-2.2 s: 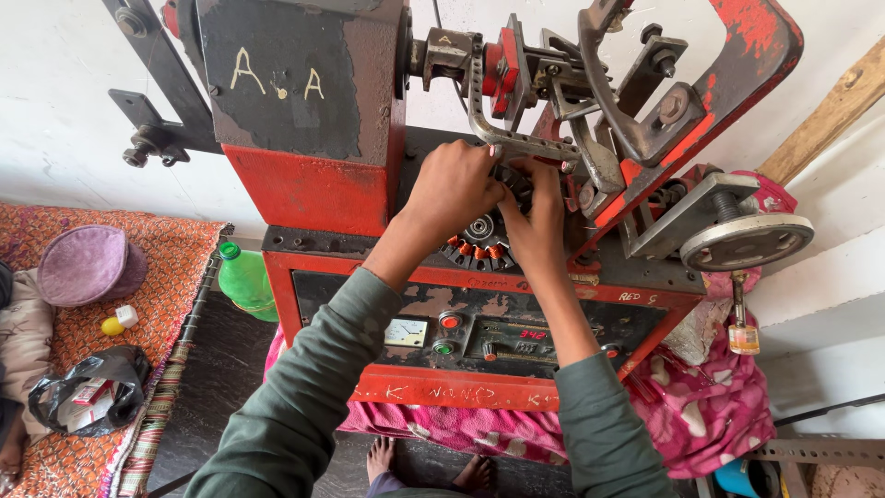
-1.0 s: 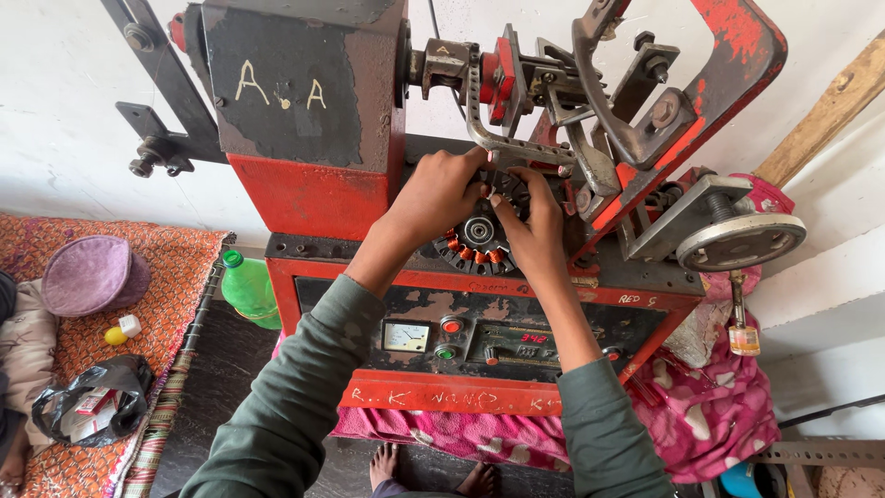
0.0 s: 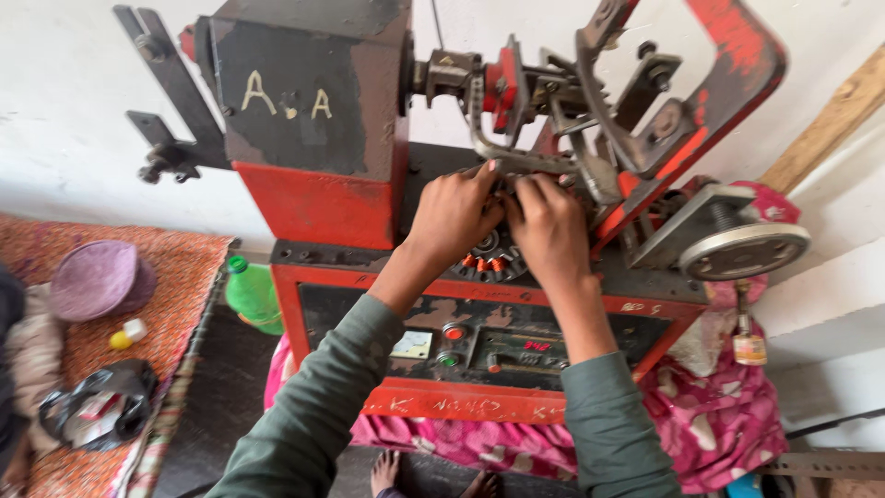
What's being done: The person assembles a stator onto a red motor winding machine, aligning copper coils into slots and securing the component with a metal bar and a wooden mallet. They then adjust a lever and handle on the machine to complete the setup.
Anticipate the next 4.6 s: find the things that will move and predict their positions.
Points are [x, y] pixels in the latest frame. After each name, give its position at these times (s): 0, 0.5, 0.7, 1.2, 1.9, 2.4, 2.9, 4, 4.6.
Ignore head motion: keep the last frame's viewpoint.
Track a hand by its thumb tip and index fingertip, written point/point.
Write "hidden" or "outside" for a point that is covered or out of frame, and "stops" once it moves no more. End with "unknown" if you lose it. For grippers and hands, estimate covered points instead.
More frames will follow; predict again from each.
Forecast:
left hand: [495, 203]/[490, 165] [492, 201]/[484, 177] [489, 200]/[478, 184] [493, 205]/[486, 175] [498, 205]/[487, 182] [481, 208]/[490, 173] [490, 205]/[493, 183] [485, 205]/[489, 201] [482, 210]/[493, 194]

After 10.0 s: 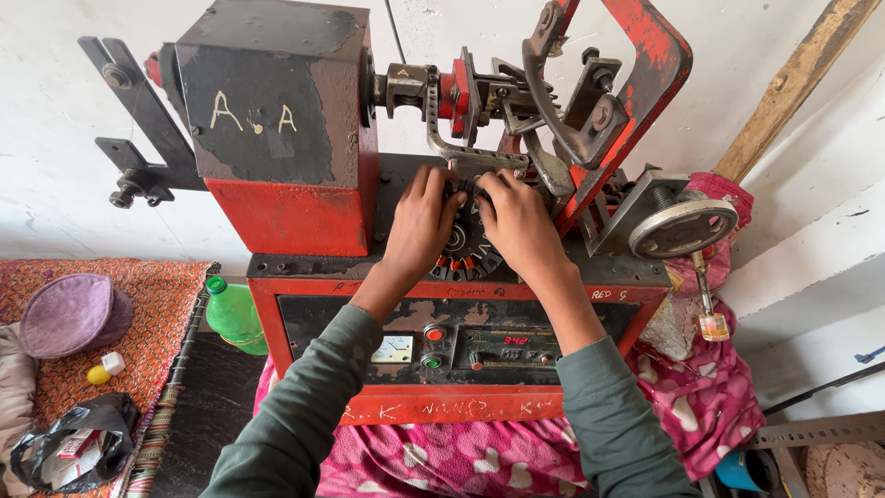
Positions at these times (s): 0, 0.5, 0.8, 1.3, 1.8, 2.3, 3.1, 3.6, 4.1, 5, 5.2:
left hand: [462, 194]/[452, 180] [459, 196]/[447, 182] [456, 200]/[447, 180] [457, 202]/[448, 179] [456, 208]/[448, 179] [456, 196]/[446, 177] [457, 202]/[447, 173] [459, 185]/[449, 170] [458, 180]/[459, 173] [442, 176]/[451, 174] [428, 188]/[440, 183]

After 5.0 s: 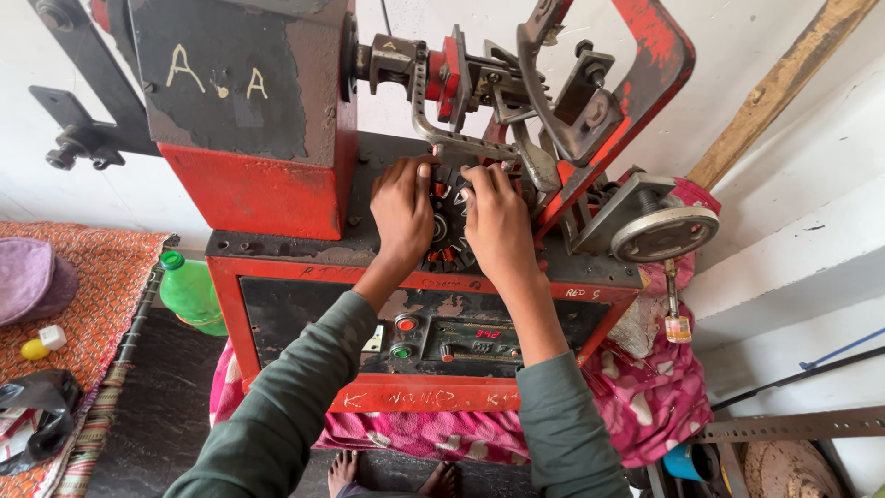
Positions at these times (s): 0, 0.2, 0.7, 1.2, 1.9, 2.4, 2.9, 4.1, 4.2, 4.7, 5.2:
round stator with copper coils and shaft: [442, 223] [432, 228] [417, 226] [403, 239] [418, 244] [420, 246] [398, 241] [406, 229] stops
left hand: [422, 163]/[432, 161] [405, 176]/[419, 171] [378, 165]/[401, 190] [374, 165]/[390, 195] [410, 159]/[416, 195] [421, 157]/[424, 195] [397, 154]/[402, 189] [402, 143]/[406, 180] stops
right hand: [467, 191]/[465, 172] [455, 201]/[453, 180] [441, 242]/[444, 220] [451, 237]/[454, 233] [441, 227]/[443, 215] [437, 207]/[438, 214] [452, 220]/[451, 216] [479, 256]/[484, 266] [482, 262]/[490, 272] [476, 271]/[472, 275] [456, 209]/[448, 212]

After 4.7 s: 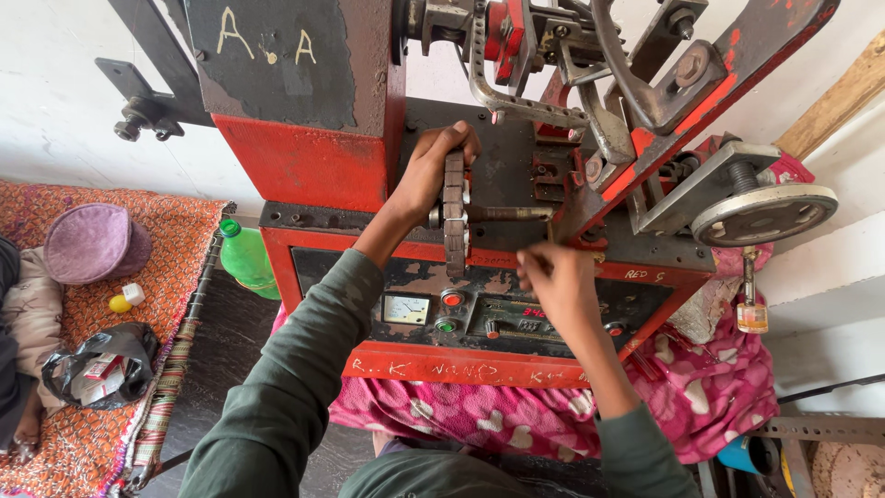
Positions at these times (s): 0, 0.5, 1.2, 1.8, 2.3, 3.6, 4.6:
left hand: [459, 123]/[460, 162] [456, 123]/[456, 163] [452, 126]/[448, 161] [467, 121]/[464, 157] [471, 126]/[471, 160] [477, 122]/[479, 158] [497, 110]/[497, 159]
right hand: [525, 258]/[521, 262] [508, 193]/[500, 195] [500, 176]/[497, 181] [502, 193]/[500, 197] [488, 244]/[497, 243] [505, 287]/[502, 281] [492, 224]/[490, 216]

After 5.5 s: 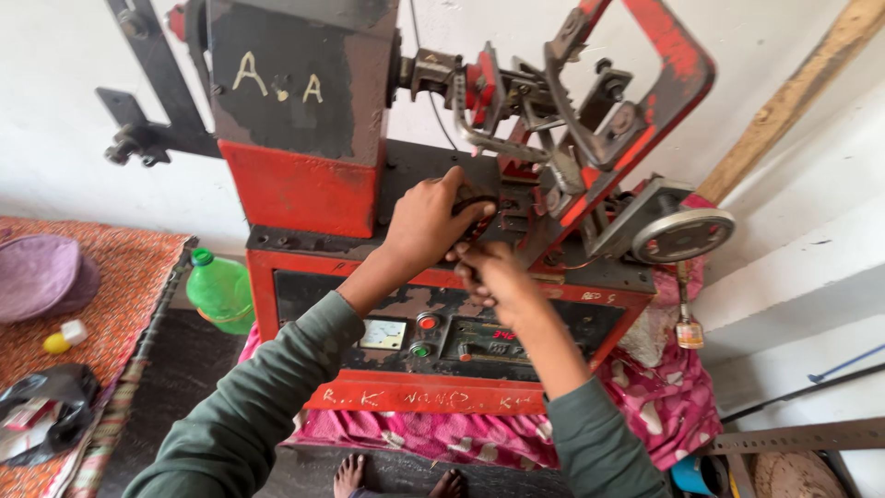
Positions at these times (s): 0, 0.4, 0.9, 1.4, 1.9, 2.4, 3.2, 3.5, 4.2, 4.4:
left hand: [491, 208]/[459, 194] [478, 214]/[460, 185] [484, 209]/[461, 186] [480, 229]/[462, 171] [462, 234]/[465, 155] [456, 228]/[464, 156] [456, 226]/[461, 164] [457, 229]/[454, 164] [469, 217]/[462, 156] [466, 209]/[466, 157]
right hand: [461, 244]/[453, 263] [463, 246]/[453, 258] [470, 244]/[472, 237] [437, 296]/[428, 280] [471, 263]/[475, 268] [435, 244]/[466, 241] [430, 248]/[461, 232] [426, 259]/[457, 231] [448, 250]/[467, 224] [452, 246]/[468, 228]

